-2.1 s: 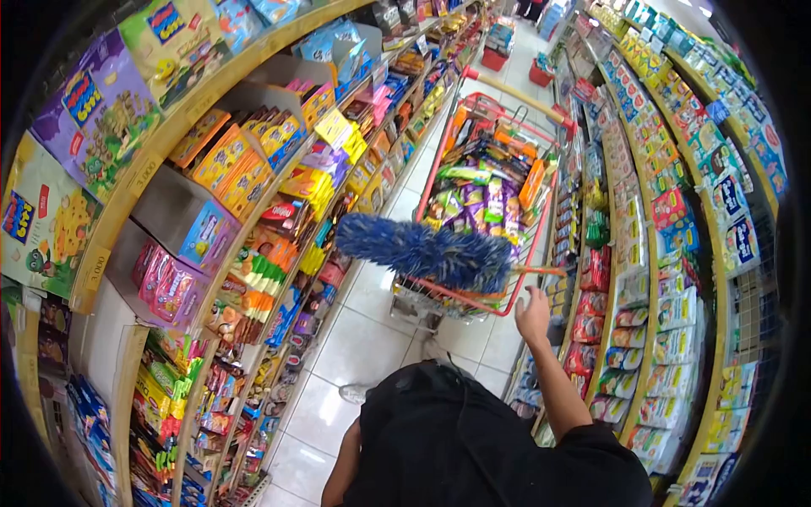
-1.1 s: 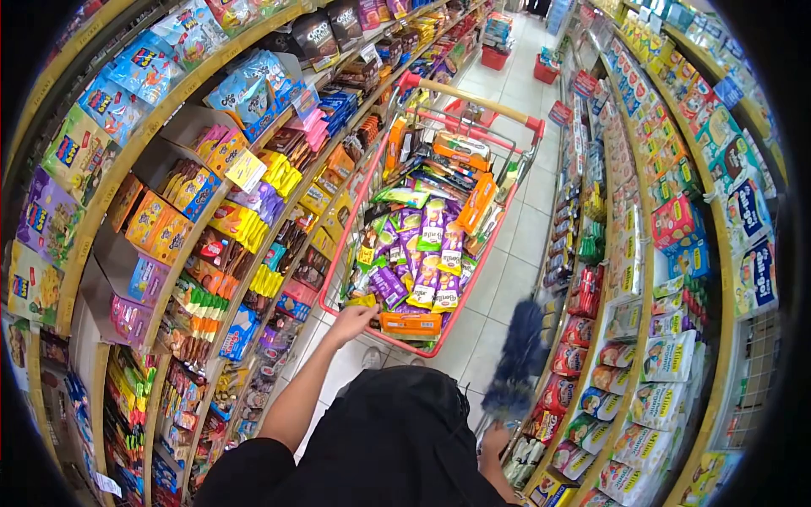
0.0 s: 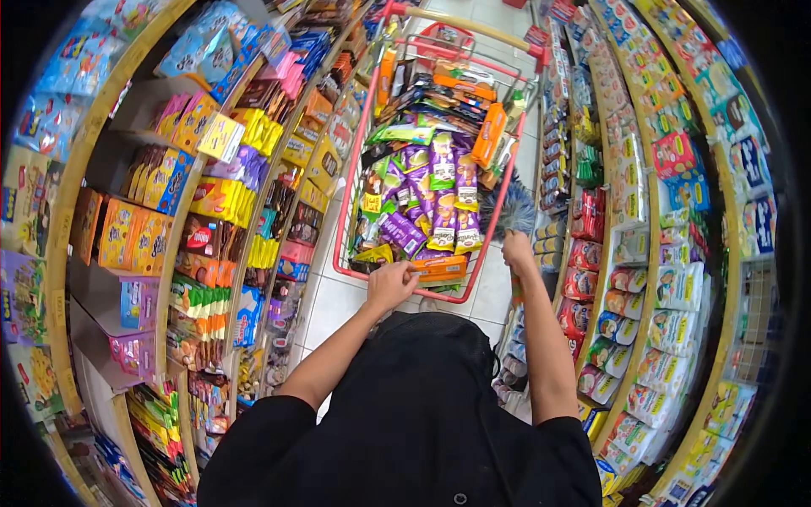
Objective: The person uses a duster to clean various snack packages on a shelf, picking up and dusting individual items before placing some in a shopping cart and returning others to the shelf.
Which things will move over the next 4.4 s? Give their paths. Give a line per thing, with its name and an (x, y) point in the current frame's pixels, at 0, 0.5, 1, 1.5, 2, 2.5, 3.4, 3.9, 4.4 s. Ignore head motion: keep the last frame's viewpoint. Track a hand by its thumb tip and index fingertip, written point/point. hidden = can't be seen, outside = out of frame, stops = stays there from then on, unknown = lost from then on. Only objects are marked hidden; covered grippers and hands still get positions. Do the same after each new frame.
blue feather duster: (512, 210) (495, 271) (504, 217) (507, 220) (485, 313) (492, 320) (501, 330) (499, 322) (484, 318)
purple and green snack pack: (442, 161) (442, 161) (442, 161) (442, 161) (442, 161) (441, 158) (314, 252) (372, 327) (355, 438)
left hand: (416, 276)/(412, 271) (412, 276)/(408, 273) (415, 277)/(409, 275) (415, 278)/(408, 278) (414, 269)/(412, 264) (444, 177)/(427, 171) (280, 222)/(295, 209) (344, 312)/(361, 295) (339, 447)/(341, 426)
right hand: (506, 230)/(501, 239) (494, 282)/(499, 286) (506, 239)/(507, 244) (521, 205)/(521, 208) (519, 332)/(521, 336) (478, 422)/(481, 425) (517, 377)/(519, 381) (518, 352)/(528, 357) (508, 321)/(514, 315)

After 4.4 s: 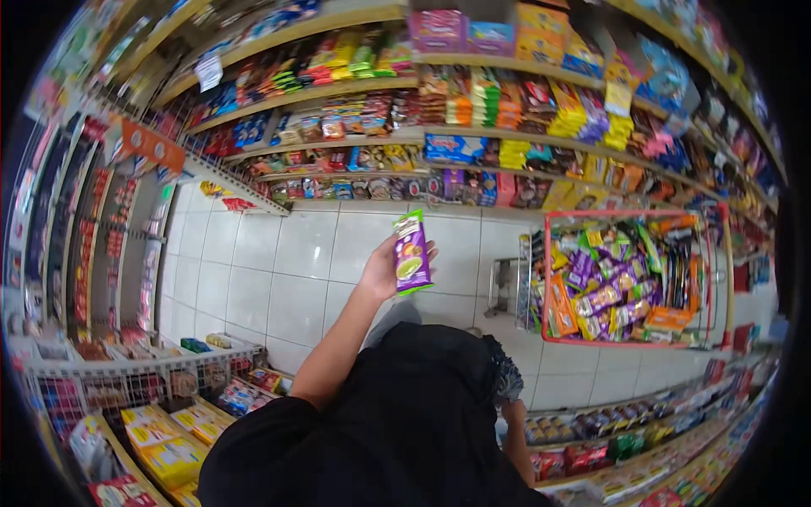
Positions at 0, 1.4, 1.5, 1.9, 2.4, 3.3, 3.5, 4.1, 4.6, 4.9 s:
blue feather duster: (504, 375) (263, 224) (286, 204) (313, 213) (335, 176) (339, 199) (363, 183) (354, 211) (364, 194) (300, 203)
purple and green snack pack: (411, 252) (298, 284) (292, 285) (302, 243) (304, 197) (313, 241) (310, 235) (294, 218) (314, 227) (301, 219)
left hand: (398, 235)/(424, 235) (260, 244)/(276, 239) (282, 248)/(300, 246) (294, 221)/(314, 221) (285, 187)/(304, 177) (319, 218)/(330, 235) (311, 216)/(327, 227) (291, 204)/(309, 208) (311, 204)/(326, 210) (301, 209)/(321, 208)
right hand: (505, 399)/(509, 405) (295, 306)/(312, 299) (307, 292)/(324, 289) (343, 312)/(355, 321) (373, 282)/(386, 283) (374, 287)/(390, 286) (381, 282)/(396, 279) (373, 293)/(383, 295) (371, 297)/(385, 296) (331, 282)/(348, 278)

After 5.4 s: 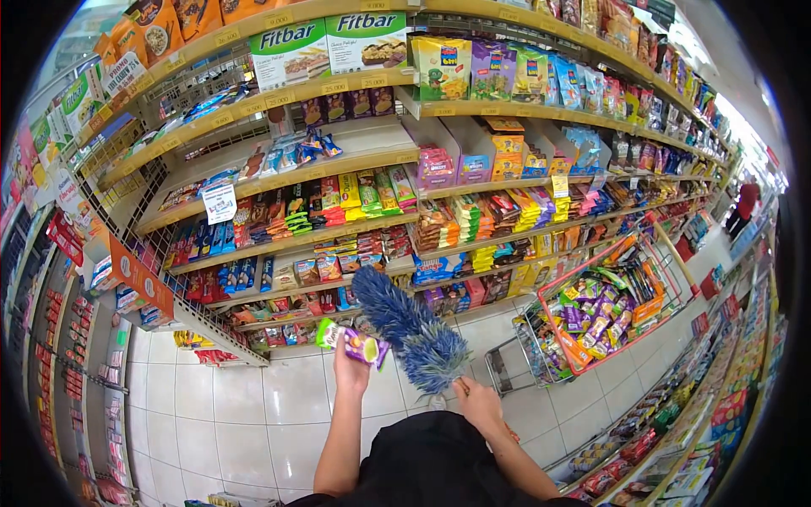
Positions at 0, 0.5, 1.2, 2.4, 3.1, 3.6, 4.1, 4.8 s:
blue feather duster: (411, 332) (409, 335) (401, 340) (564, 310) (566, 299) stops
purple and green snack pack: (354, 343) (413, 352) (374, 349) (439, 324) (427, 322) (373, 284) (344, 122) (360, 111)
left hand: (337, 336)/(349, 329) (417, 354)/(406, 346) (382, 348)/(404, 347) (430, 311)/(442, 327) (426, 324)/(423, 321) (376, 292)/(367, 288) (341, 136)/(333, 113) (356, 120)/(352, 104)
right hand: (456, 387)/(461, 382) (458, 396)/(462, 393) (458, 397)/(465, 393) (591, 367)/(597, 359) (534, 329)/(536, 324) (477, 318)/(480, 317) (361, 127)/(354, 114) (361, 105)/(367, 93)

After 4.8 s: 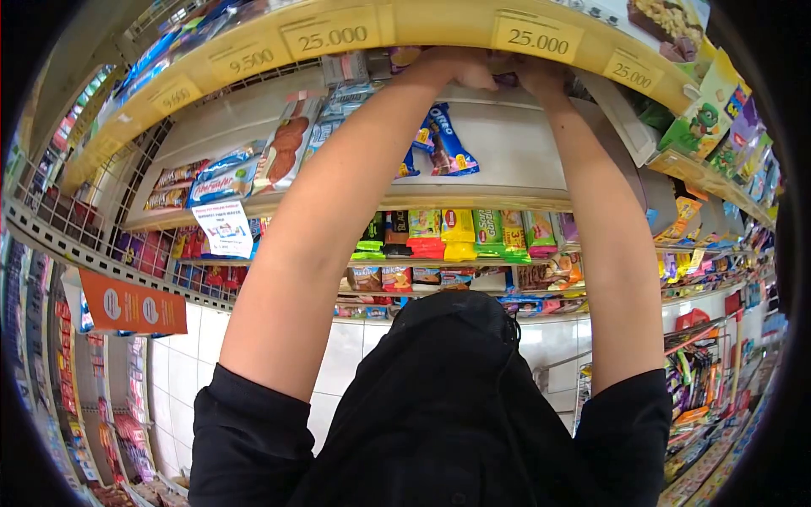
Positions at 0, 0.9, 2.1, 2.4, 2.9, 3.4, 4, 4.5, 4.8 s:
blue feather duster: (641, 387) (641, 387) (622, 382) (609, 478) outside (615, 355) (406, 402) (364, 421) (371, 400)
purple and green snack pack: (504, 70) (556, 85) hidden hidden hidden hidden hidden hidden hidden
purple and yellow snack pack: hidden hidden (686, 435) (686, 435) (688, 420) (639, 398) (442, 482) outside outside
left hand: (501, 89)/(491, 52) (549, 138)/(555, 101) (657, 439)/(659, 431) (648, 432)/(645, 420) (668, 406)/(665, 401) (611, 384)/(608, 365) (433, 445)/(427, 434) (394, 492)/(387, 477) (372, 497)/(346, 479)
right hand: (503, 56)/(515, 39) (563, 137)/(557, 123) (615, 468)/(609, 474) (567, 506)/outside outside (647, 451)/(647, 453) (513, 452)/(522, 444) (457, 478)/(471, 469) (466, 475)/(481, 466)

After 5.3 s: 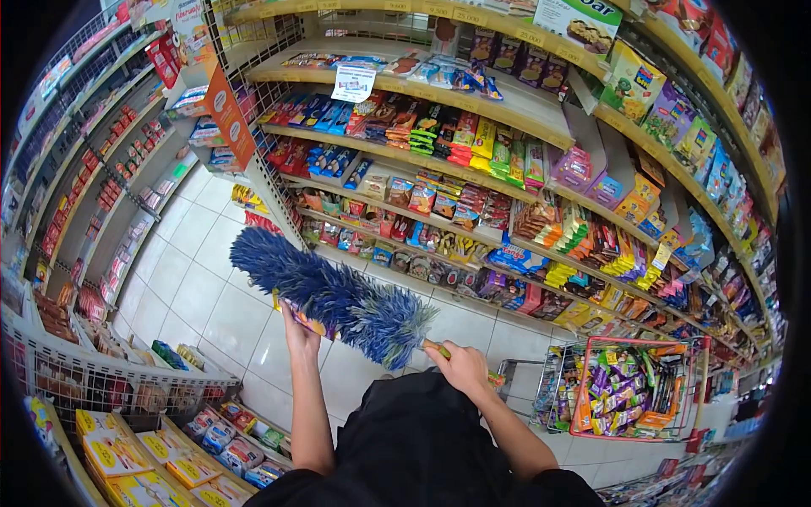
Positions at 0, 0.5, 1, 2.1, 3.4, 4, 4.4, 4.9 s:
blue feather duster: (335, 298) (327, 306) (332, 271) (316, 303) (400, 287) (551, 290) (621, 355) (628, 342)
purple and yellow snack pack: (304, 318) (317, 323) (330, 327) hidden (398, 359) (526, 348) (581, 337) (565, 302)
left hand: (291, 299)/(302, 290) (322, 308)/(339, 302) (305, 309)/(328, 308) (324, 313)/(345, 306) (399, 331)/(405, 333) (545, 296)/(556, 303) (548, 315)/(554, 323) (524, 287)/(532, 293)
right hand: (430, 352)/(443, 355) (417, 352)/(434, 352) (419, 333)/(436, 340) (405, 346)/(420, 348) (460, 353)/(471, 363) (571, 387)/(569, 397) (608, 420)/(606, 429) (632, 396)/(645, 399)

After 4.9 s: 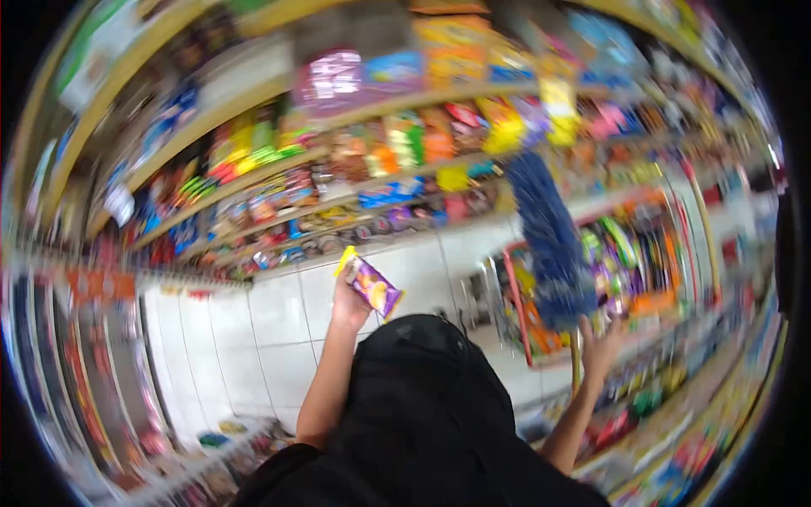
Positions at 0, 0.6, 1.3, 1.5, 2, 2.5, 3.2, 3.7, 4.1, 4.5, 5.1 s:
blue feather duster: (553, 243) (499, 198) (499, 198) (499, 198) (499, 198) (499, 198) (499, 198) (548, 252) (622, 381) (437, 423) (552, 416)
purple and yellow snack pack: (370, 284) (179, 164) (234, 31) (259, 17) (244, 25) (244, 22) hidden hidden hidden hidden hidden
purple and yellow snack packs: (614, 311) (614, 311) (614, 311) (614, 311) (614, 311) (614, 311) (614, 311) (614, 311) (614, 311) (616, 309) (559, 245)
left hand: (351, 265)/(367, 263) (178, 176)/(162, 152) (243, 15)/(243, 14) (253, 9)/(252, 8) (248, 14)/(249, 11) (247, 22)/(250, 18) (223, 83)/(236, 69) (417, 161)/(428, 148) (575, 289)/(575, 285) (606, 322)/(601, 307) (564, 251)/(566, 228)
right hand: (586, 318)/(611, 313) (199, 152)/(183, 130) (240, 40)/(247, 32) (262, 29)/(267, 18) (249, 22)/(255, 7) (238, 44)/(248, 36) (440, 155)/(445, 154) (573, 350)/(584, 352) (541, 416)/(533, 420) (418, 414)/(405, 418) (505, 431)/(501, 438)

